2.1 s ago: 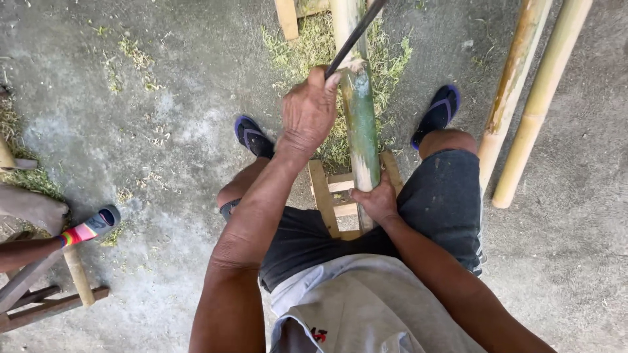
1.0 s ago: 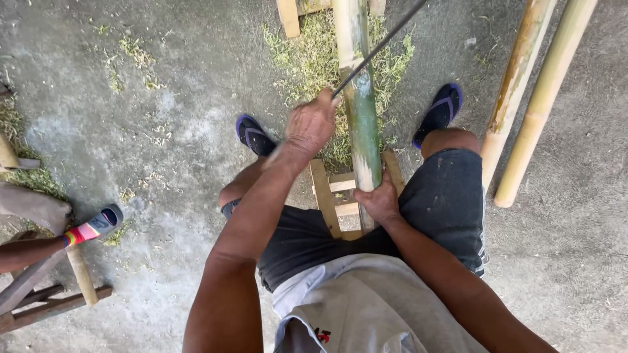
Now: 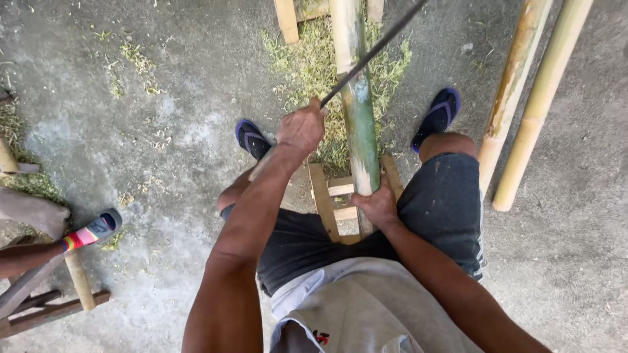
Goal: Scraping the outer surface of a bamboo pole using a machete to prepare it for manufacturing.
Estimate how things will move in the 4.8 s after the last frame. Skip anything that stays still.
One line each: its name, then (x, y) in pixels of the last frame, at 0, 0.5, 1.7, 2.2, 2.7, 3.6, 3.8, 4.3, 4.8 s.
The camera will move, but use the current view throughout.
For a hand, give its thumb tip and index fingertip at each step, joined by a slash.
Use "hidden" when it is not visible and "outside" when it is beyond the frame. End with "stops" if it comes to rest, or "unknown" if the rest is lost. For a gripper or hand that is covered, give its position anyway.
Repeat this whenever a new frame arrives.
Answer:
machete with wooden handle: (331, 95) (332, 93) (300, 60) (315, 73) (314, 73) (320, 87) (297, 52) (331, 98) (315, 98)
left hand: (327, 106)/(319, 107) (319, 111)/(315, 114) (297, 66)/(301, 76) (315, 89)/(310, 102) (306, 83)/(305, 98) (307, 88)/(296, 94) (298, 71)/(292, 89) (320, 108)/(312, 116) (321, 115)/(323, 125)

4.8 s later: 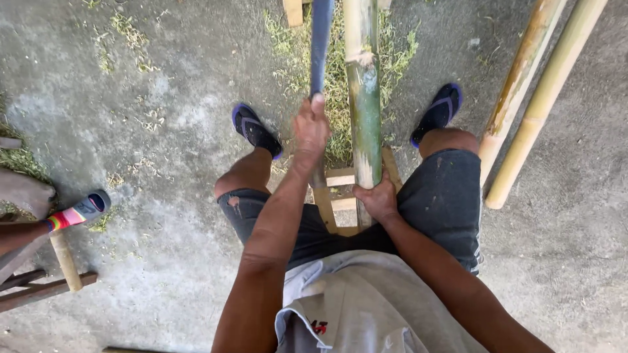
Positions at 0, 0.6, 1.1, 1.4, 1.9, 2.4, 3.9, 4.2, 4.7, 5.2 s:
machete with wooden handle: (317, 83) (311, 72) (343, 84) (343, 78) (315, 67) (343, 85) (327, 84) (332, 53) (330, 49) (345, 53)
left hand: (323, 101)/(324, 112) (314, 87)/(320, 94) (331, 95)/(334, 106) (333, 93)/(331, 102) (319, 80)/(320, 89) (331, 106)/(325, 97) (320, 102)/(313, 102) (334, 59)/(319, 64) (327, 58)/(316, 62) (340, 64)/(325, 69)

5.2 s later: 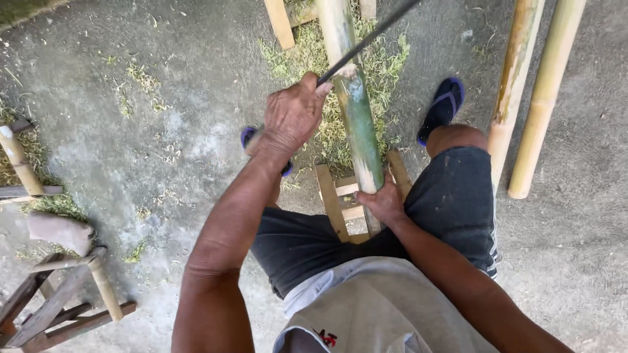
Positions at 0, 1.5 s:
machete with wooden handle: (329, 75) (262, 127)
left hand: (325, 85)/(313, 91) (263, 124)/(282, 127)
right hand: (357, 193)/(381, 168) (397, 159)/(364, 149)

